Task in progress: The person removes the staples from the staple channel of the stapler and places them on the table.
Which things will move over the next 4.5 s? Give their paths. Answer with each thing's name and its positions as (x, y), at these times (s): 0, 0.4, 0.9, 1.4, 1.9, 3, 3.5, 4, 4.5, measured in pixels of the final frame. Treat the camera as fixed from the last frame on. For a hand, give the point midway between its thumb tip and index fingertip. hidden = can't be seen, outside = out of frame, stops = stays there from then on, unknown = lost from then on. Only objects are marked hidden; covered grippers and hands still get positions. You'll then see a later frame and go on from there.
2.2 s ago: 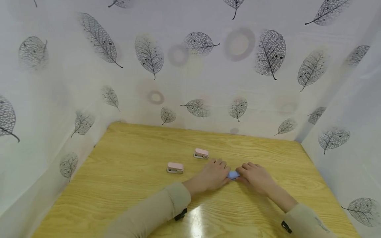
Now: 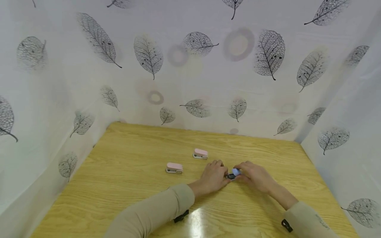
blue mini stapler: (235, 174) (238, 173) (240, 170) (239, 171) (240, 170) (240, 169) (246, 173) (246, 174) (250, 173)
left hand: (228, 181) (229, 180) (230, 179) (230, 179) (230, 178) (230, 178) (237, 182) (237, 182) (226, 180)
right hand: (235, 174) (244, 169) (249, 165) (248, 165) (240, 173) (237, 173) (251, 184) (250, 187) (244, 174)

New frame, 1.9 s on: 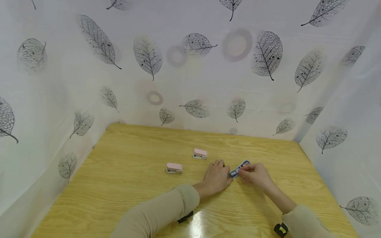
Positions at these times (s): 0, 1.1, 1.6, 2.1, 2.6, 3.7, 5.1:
blue mini stapler: (239, 169) (239, 169) (245, 173) (246, 173) (249, 172) stops
pink mini stapler: (200, 154) (200, 154) (200, 154) (200, 154) (200, 154) (200, 154) (207, 169)
left hand: (230, 178) (230, 178) (237, 182) (237, 182) (225, 179) (195, 154) (203, 170)
right hand: (239, 172) (236, 173) (250, 184) (249, 187) (243, 173) (203, 155) (212, 170)

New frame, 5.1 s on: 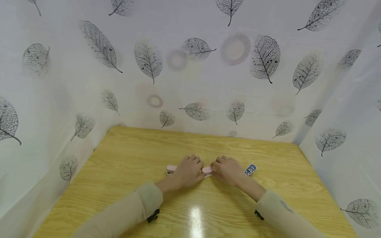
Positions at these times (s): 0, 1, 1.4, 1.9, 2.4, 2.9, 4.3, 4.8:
pink mini stapler: (207, 171) (207, 175) (207, 175) (207, 175) (207, 175) (208, 174) (214, 169) (216, 167)
left hand: (203, 172) (204, 179) (204, 180) (204, 181) (204, 180) (204, 180) (207, 180) (209, 177)
right hand: (212, 172) (208, 176) (208, 176) (208, 176) (208, 175) (210, 171) (221, 162) (224, 160)

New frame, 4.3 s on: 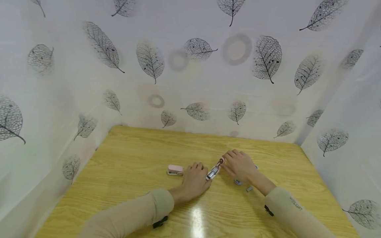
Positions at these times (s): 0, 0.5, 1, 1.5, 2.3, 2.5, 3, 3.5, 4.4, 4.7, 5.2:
short strip of staples: hidden hidden hidden hidden hidden hidden (212, 173) (217, 169) (218, 185) stops
right hand: (222, 161) (225, 160) (226, 161) (223, 164) (213, 172) (213, 172) (213, 173) (218, 171) (219, 184) (218, 184) (216, 180)

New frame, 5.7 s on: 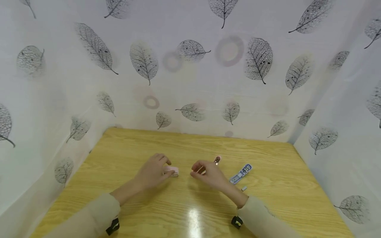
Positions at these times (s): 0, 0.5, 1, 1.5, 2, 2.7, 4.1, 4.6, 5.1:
left hand: (172, 170) (165, 170) (165, 173) (168, 177) stops
right hand: (191, 173) (173, 172) (173, 171) (175, 172) (173, 174) (171, 174) (183, 164) (184, 162) (187, 162)

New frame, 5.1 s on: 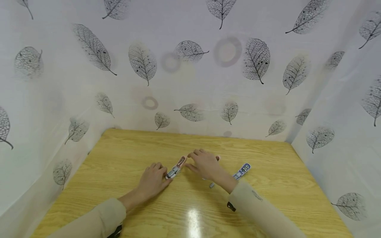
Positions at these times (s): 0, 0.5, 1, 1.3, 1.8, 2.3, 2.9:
short strip of staples: hidden hidden hidden hidden (170, 174) (171, 174) (179, 172)
right hand: (187, 162) (180, 167) (174, 173) (173, 172) (171, 173) (171, 174) (180, 176)

